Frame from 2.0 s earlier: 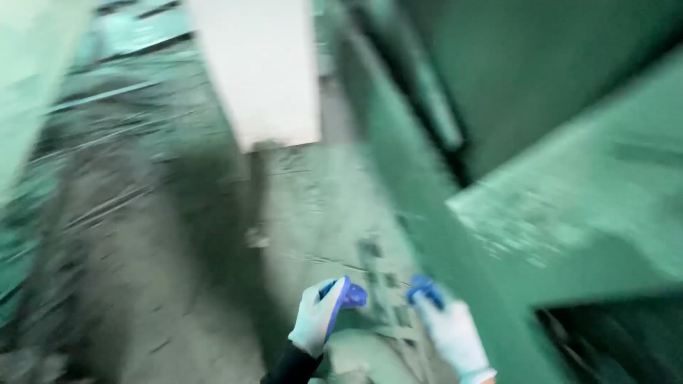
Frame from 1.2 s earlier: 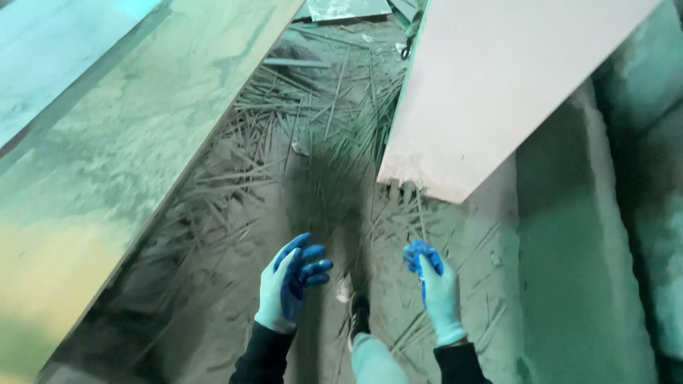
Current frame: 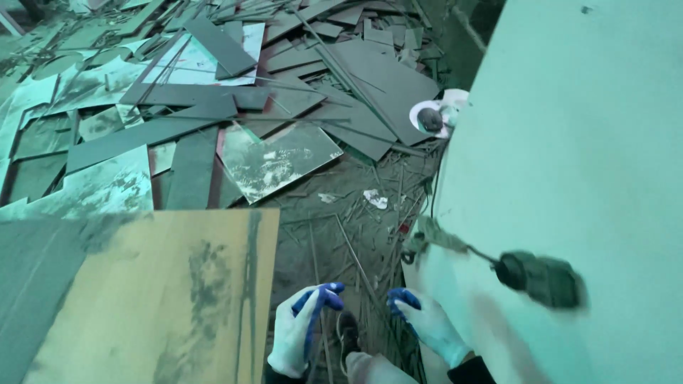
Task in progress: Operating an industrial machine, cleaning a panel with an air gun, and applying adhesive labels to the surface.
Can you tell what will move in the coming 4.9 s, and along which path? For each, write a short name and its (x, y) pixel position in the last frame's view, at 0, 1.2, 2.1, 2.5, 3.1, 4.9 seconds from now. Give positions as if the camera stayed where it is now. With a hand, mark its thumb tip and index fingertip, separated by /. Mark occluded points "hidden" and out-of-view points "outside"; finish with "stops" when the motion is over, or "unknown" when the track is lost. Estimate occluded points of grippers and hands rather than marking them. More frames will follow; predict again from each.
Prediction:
left hand: (322, 285)/(338, 304) (461, 62)/(470, 65) (591, 111)/(611, 113) (583, 120)/(606, 124) (587, 122)/(606, 126) unknown
right hand: (395, 298)/(390, 292) (443, 58)/(449, 66) (418, 127)/(406, 129) (426, 144)/(415, 141) (428, 147)/(421, 150) (440, 142)/(426, 151)

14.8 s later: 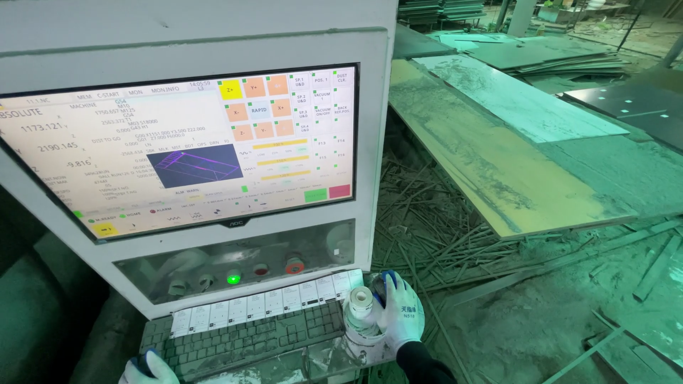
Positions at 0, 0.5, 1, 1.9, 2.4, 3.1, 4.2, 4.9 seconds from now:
strip of white adhesive labels: (267, 304) (267, 304) (267, 304) (261, 301) (246, 299) (425, 343) outside outside
right hand: (369, 297)/(388, 274) (369, 295)/(389, 272) (368, 297)/(387, 273) (345, 287)/(367, 277) (333, 275)/(345, 273) outside outside outside

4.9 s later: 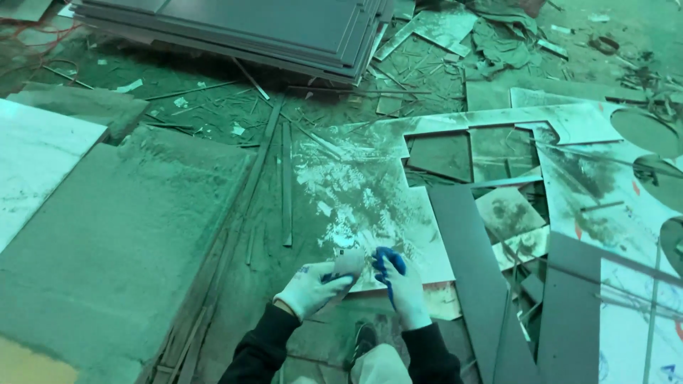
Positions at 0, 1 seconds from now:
strip of white adhesive labels: (350, 261) (343, 48)
left hand: (351, 277)/(353, 267) (343, 31)/(339, 47)
right hand: (383, 258)/(379, 248) (342, 33)/(338, 36)

